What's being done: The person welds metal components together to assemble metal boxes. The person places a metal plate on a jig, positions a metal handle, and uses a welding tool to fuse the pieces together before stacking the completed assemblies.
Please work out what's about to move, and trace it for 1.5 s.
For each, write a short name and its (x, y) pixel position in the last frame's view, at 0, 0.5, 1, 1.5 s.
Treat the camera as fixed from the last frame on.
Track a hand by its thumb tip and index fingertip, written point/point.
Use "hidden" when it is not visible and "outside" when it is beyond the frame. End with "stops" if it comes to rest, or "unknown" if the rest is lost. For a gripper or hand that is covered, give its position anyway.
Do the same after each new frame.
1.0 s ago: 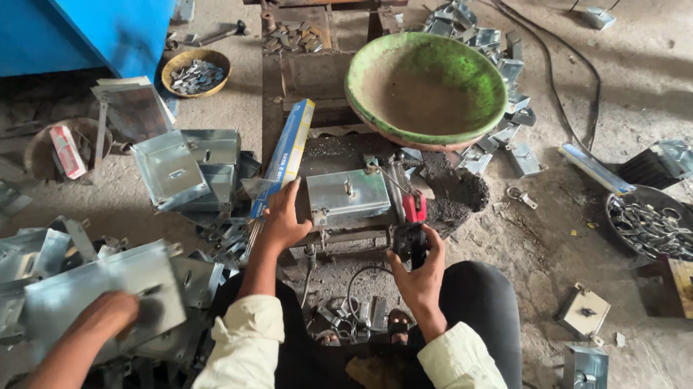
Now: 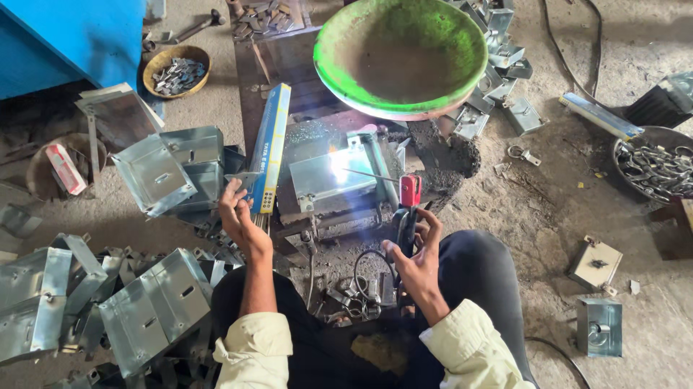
red and black welding electrode holder: (408, 214) (413, 216) (390, 224) (410, 214)
right hand: (386, 243)/(419, 211) (399, 242)/(425, 214) (375, 256)/(401, 220) (397, 241)/(423, 210)

